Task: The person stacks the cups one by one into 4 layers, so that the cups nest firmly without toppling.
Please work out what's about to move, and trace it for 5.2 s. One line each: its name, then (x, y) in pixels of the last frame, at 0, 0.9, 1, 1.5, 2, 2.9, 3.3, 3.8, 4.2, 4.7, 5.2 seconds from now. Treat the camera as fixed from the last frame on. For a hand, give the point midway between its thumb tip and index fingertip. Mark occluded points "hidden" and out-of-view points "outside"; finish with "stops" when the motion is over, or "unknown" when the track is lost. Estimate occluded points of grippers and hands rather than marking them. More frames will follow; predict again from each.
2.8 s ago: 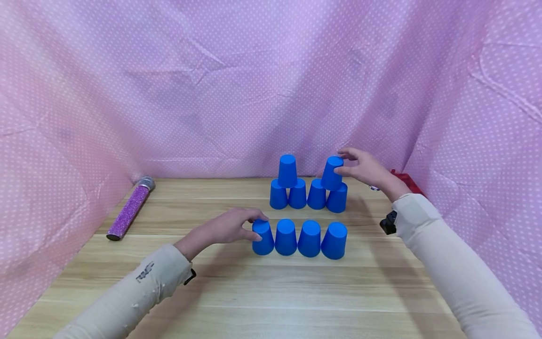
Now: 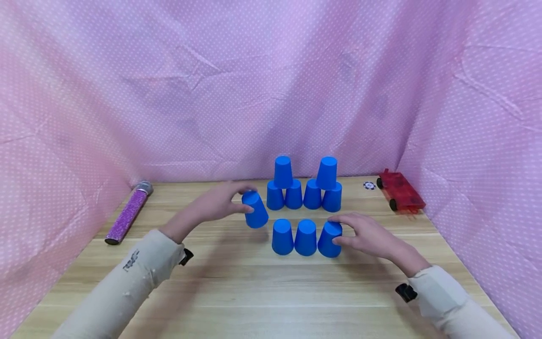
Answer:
blue plastic cup: (255, 210) (298, 160) (299, 159) (304, 164) (305, 170) stops
left hand: (252, 201) (298, 147) (299, 146) (306, 152) (308, 159) (307, 161) (302, 147) (280, 211) (282, 229) (284, 231) (284, 233)

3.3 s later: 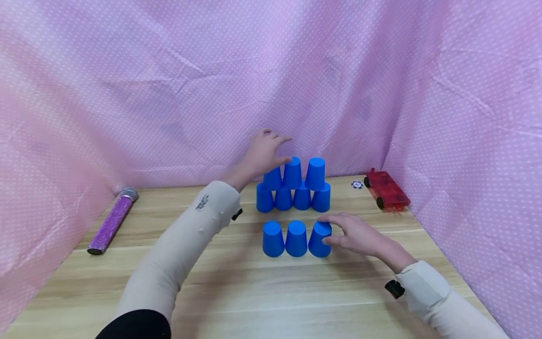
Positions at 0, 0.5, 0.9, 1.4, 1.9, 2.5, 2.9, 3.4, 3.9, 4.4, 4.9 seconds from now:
blue plastic cup: (320, 239) (320, 239) (320, 239) (320, 239) (320, 239) (320, 240) (323, 229) (322, 184) (311, 154) (304, 148) (304, 148)
left hand: (290, 149) (269, 213) (272, 230) (274, 233) stops
right hand: (320, 233) (320, 232) (321, 233) (321, 233) (320, 233) (321, 232) (324, 220) (326, 175) (311, 141) (305, 134) (306, 136)

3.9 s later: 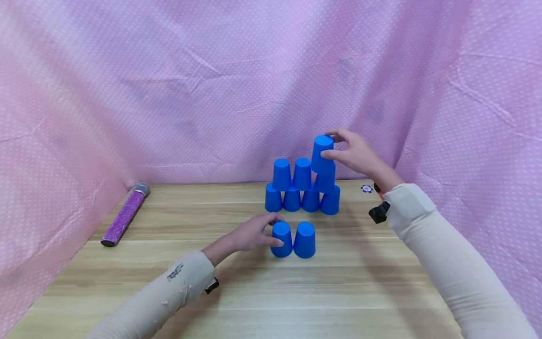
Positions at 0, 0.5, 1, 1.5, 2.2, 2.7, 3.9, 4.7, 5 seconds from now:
blue plastic cup: (282, 239) (282, 239) (282, 239) (282, 239) (282, 239) (281, 212) (292, 148) stops
right hand: (323, 143) (317, 136) (319, 137) (325, 139) (306, 229) (303, 234) stops

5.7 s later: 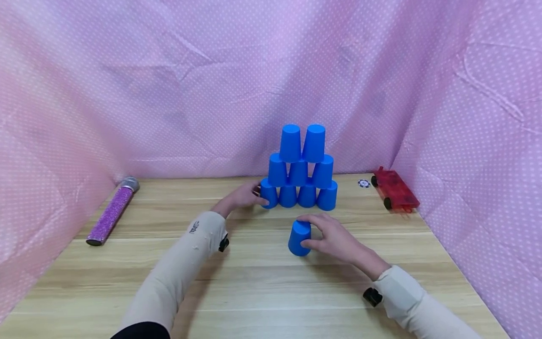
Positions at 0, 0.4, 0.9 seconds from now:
blue plastic cup: (300, 238) (301, 235) (324, 172)
right hand: (298, 233) (300, 227) (326, 163)

